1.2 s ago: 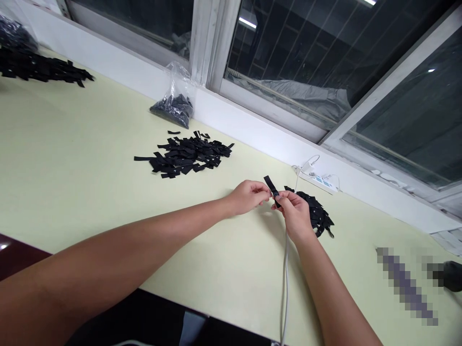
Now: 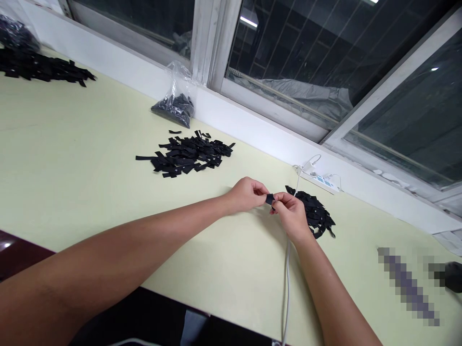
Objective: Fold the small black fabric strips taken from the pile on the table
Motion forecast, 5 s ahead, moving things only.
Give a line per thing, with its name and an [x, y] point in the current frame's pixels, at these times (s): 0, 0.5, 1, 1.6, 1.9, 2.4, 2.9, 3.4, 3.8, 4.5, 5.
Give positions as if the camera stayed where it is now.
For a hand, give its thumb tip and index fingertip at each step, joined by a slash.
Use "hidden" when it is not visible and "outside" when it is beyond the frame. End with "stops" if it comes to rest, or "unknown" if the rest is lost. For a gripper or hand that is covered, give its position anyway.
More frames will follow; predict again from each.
small black fabric strip: [270, 199] [270, 200] [269, 200] [264, 205] [264, 203] [264, 203] [265, 201] [266, 196] [302, 197] hidden hidden
left hand: [269, 200]/[270, 201] [270, 201]/[268, 201] [270, 202]/[267, 202] [264, 211]/[263, 210] [263, 208]/[264, 209] [264, 208]/[263, 209] [265, 205]/[265, 206] [267, 199]/[274, 200] [266, 200]/[271, 200] [265, 198]/[267, 199] [264, 201]/[265, 198]
right hand: [271, 202]/[271, 203] [270, 203]/[270, 204] [269, 203]/[268, 205] [267, 210]/[267, 213] [267, 211]/[266, 212] [266, 209]/[266, 212] [268, 207]/[268, 207] [273, 197]/[271, 199] [304, 198]/[308, 198] [339, 204]/[344, 205] [300, 201]/[307, 195]

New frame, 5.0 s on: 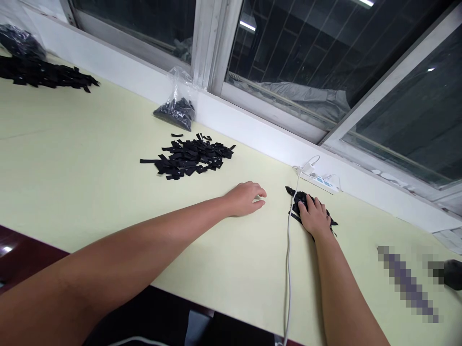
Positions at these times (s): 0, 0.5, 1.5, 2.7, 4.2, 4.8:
small black fabric strip: hidden hidden [220, 165] [262, 200] [268, 199] [266, 198]
left hand: [265, 202]/[266, 199] [252, 184]/[250, 178] [242, 180]/[231, 167] [257, 200]/[267, 198] [266, 204]/[275, 199] [269, 200]/[268, 199]
right hand: [300, 201]/[307, 195] [318, 195]/[314, 188] [301, 202]/[308, 197] [267, 200]/[266, 199] [270, 203]/[273, 210] [270, 202]/[266, 204]

